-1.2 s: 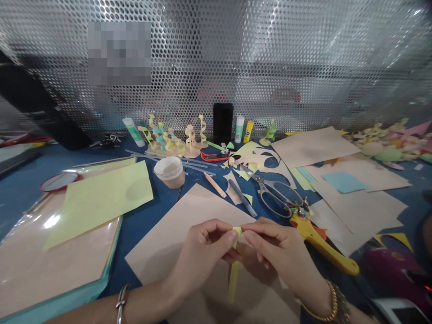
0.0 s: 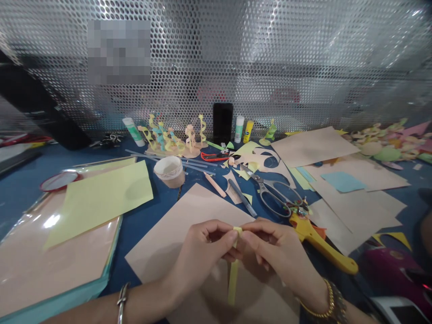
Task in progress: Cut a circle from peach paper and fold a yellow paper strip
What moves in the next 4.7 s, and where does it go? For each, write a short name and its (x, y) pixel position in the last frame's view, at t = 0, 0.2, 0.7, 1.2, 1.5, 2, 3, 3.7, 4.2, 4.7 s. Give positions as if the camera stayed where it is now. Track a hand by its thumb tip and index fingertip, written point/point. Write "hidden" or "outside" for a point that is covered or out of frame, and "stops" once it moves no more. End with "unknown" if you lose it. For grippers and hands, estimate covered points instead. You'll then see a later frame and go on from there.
left hand: (239, 230)/(241, 239) (240, 233)/(243, 244) (239, 230)/(239, 240) (241, 231)/(239, 242) (239, 228)/(240, 242) (238, 230)/(238, 238) (243, 232)/(240, 241) (239, 225)/(237, 234) (237, 230)/(233, 255) (239, 237)/(239, 249)
right hand: (241, 231)/(236, 236) (241, 230)/(240, 241) (244, 226)/(246, 248) (241, 230)/(241, 243) (242, 227)/(241, 241) (246, 222)/(248, 246) (248, 224)/(249, 248) (243, 227)/(243, 239) (254, 241)/(244, 237) (257, 247)/(244, 243)

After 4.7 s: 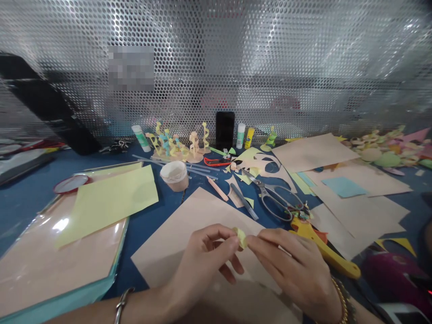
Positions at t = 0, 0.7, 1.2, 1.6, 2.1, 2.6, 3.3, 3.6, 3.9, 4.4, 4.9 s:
yellow paper strip: (242, 239) (244, 234) (244, 235) (245, 237) (246, 235) (245, 232) (244, 231) (247, 227) (249, 254) (259, 245) (249, 229)
left hand: (241, 237)/(242, 249) (240, 239)/(240, 254) (240, 241)/(240, 255) (240, 240)/(242, 259) (241, 240)/(240, 257) (245, 243)/(243, 254) (243, 244)/(243, 252) (244, 244)/(241, 237) (241, 249)/(236, 232) (245, 241)/(240, 247) (242, 240)/(240, 246)
right hand: (258, 246)/(246, 242) (254, 245)/(249, 248) (257, 250)/(247, 249) (256, 251)/(252, 260) (245, 250)/(251, 254) (245, 250)/(252, 258) (246, 241)/(243, 245) (248, 242)/(244, 247) (250, 251)/(240, 247) (240, 241)/(245, 246) (245, 233)/(249, 251)

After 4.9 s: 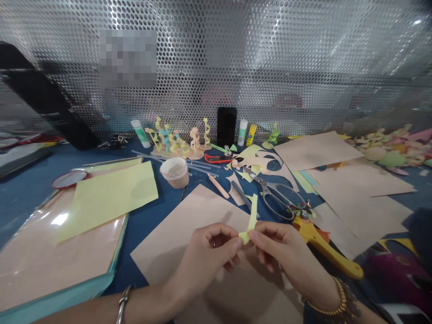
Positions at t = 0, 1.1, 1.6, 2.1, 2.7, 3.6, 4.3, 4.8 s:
yellow paper strip: (250, 228) (253, 225) (252, 224) (252, 223) (250, 221) (227, 244) (227, 241) (229, 238)
left hand: (243, 239)/(241, 245) (245, 238)/(245, 248) (244, 236)/(245, 249) (244, 239)/(246, 253) (243, 235)/(243, 247) (248, 245)/(251, 247) (243, 235)/(246, 240) (244, 233)/(243, 243)
right hand: (246, 231)/(250, 250) (245, 232)/(250, 246) (244, 233)/(246, 246) (244, 235)/(247, 245) (247, 234)/(244, 237) (256, 243)/(241, 238) (247, 240)/(245, 243) (244, 234)/(246, 243)

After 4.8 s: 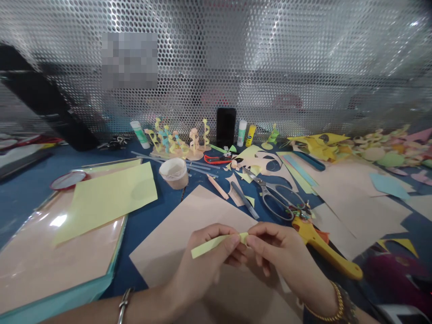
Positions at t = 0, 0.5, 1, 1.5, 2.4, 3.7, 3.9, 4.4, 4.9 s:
yellow paper strip: (228, 239) (230, 238) (244, 222) (248, 230) (243, 235) (240, 236) (240, 236) (246, 241) (243, 241)
left hand: (243, 234)/(243, 244) (242, 235)/(242, 244) (233, 254)/(245, 243) (237, 233)/(246, 230) (240, 231)/(243, 235) (238, 232)/(238, 233) (237, 234)/(237, 234) (238, 234)/(237, 237) (240, 236)/(238, 238)
right hand: (243, 235)/(245, 245) (244, 233)/(248, 245) (255, 221)/(262, 234) (247, 230)/(255, 242) (255, 221)/(249, 220) (245, 238)/(245, 247) (245, 239)/(246, 249) (248, 230)/(250, 252) (240, 247)/(240, 246)

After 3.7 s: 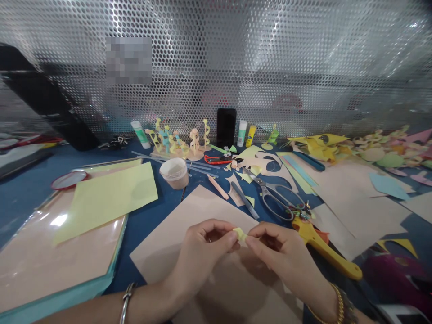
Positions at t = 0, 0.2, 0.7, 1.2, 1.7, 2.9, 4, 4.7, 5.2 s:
left hand: (238, 232)/(238, 233) (237, 233)/(237, 234) (238, 234)/(237, 236) (241, 236)/(238, 238) (241, 243)/(241, 238) (240, 230)/(240, 239) (238, 230)/(224, 233) (243, 239)/(240, 239) (245, 239)/(241, 239)
right hand: (245, 237)/(246, 246) (245, 239)/(246, 249) (248, 230)/(250, 252) (240, 246)/(240, 246) (241, 241)/(244, 248) (243, 240)/(244, 247) stops

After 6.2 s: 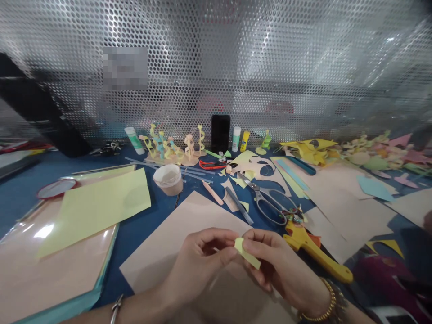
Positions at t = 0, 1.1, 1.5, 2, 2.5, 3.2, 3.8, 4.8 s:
yellow paper strip: (243, 248) (237, 243) stops
left hand: (240, 249)/(240, 241) (237, 247)/(236, 246) (236, 242)/(236, 245) (233, 237)/(233, 244) (231, 235)/(236, 244) (232, 236)/(232, 246) (236, 241)/(238, 250) (232, 234)/(233, 247)
right hand: (239, 240)/(244, 254) (237, 245)/(238, 258) (236, 244)/(238, 256) (236, 249)/(235, 257) (235, 245)/(241, 258) (235, 247)/(232, 250) (235, 242)/(239, 254) (237, 249)/(236, 254)

